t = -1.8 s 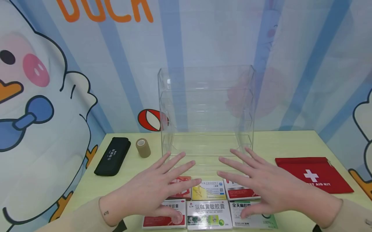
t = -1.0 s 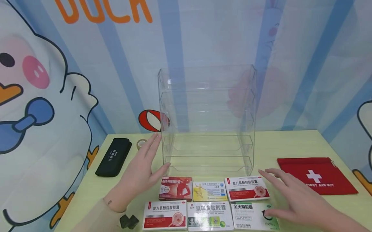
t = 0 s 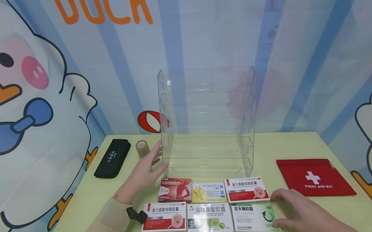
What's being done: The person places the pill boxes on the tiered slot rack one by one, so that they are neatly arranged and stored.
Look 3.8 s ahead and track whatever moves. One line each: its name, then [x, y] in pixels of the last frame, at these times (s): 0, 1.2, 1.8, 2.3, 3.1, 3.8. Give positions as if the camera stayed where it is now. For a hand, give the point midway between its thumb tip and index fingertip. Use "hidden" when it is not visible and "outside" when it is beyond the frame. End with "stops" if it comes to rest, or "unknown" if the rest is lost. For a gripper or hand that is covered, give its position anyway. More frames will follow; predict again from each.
white and green pill box with ring logo: [255, 218] [261, 220] [247, 176] [219, 130] [202, 85] [196, 70]
right hand: [263, 204] [266, 208] [259, 165] [235, 128] [217, 87] [209, 73]

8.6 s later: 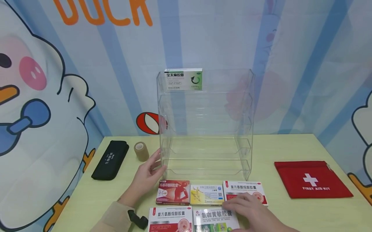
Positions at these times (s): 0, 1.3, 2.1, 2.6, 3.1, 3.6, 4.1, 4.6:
white pill box with green picture strip: [216, 220] [220, 222] [225, 186] [229, 142] [229, 116] [228, 92] [228, 69] [229, 57]
right hand: [220, 211] [224, 209] [231, 175] [239, 140] [239, 116] [238, 92] [238, 70] [240, 60]

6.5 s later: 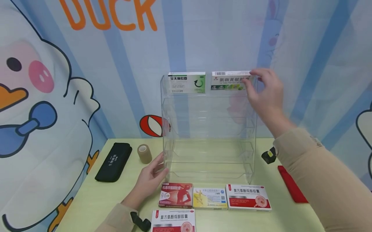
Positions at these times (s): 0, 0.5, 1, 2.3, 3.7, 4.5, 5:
right hand: [241, 79] [232, 104] [215, 138] [197, 183] [185, 211] stops

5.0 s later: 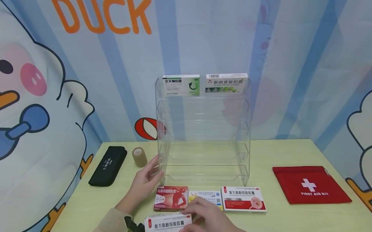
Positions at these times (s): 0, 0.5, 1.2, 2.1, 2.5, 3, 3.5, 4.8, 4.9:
red and white pill box: [169, 225] [174, 215] [188, 172] [194, 110] [190, 99] [186, 105] [182, 108] stops
right hand: [181, 212] [187, 202] [202, 167] [207, 111] [203, 100] [197, 104] [194, 107] [200, 113] [201, 116]

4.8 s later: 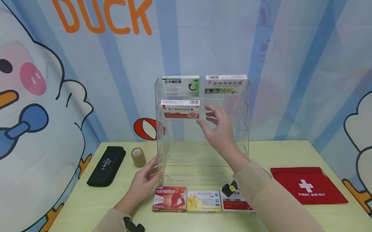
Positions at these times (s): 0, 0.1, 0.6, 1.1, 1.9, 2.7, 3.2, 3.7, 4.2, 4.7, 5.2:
red and white pill box: [237, 202] [237, 202] [237, 202] [237, 202] [237, 202] [241, 200] [242, 200] [242, 200] [241, 200] [246, 195] [243, 167]
right hand: [199, 114] [200, 116] [209, 137] [223, 161] [239, 182] [238, 189] [238, 188] [238, 186] [241, 186] [246, 182] [250, 163]

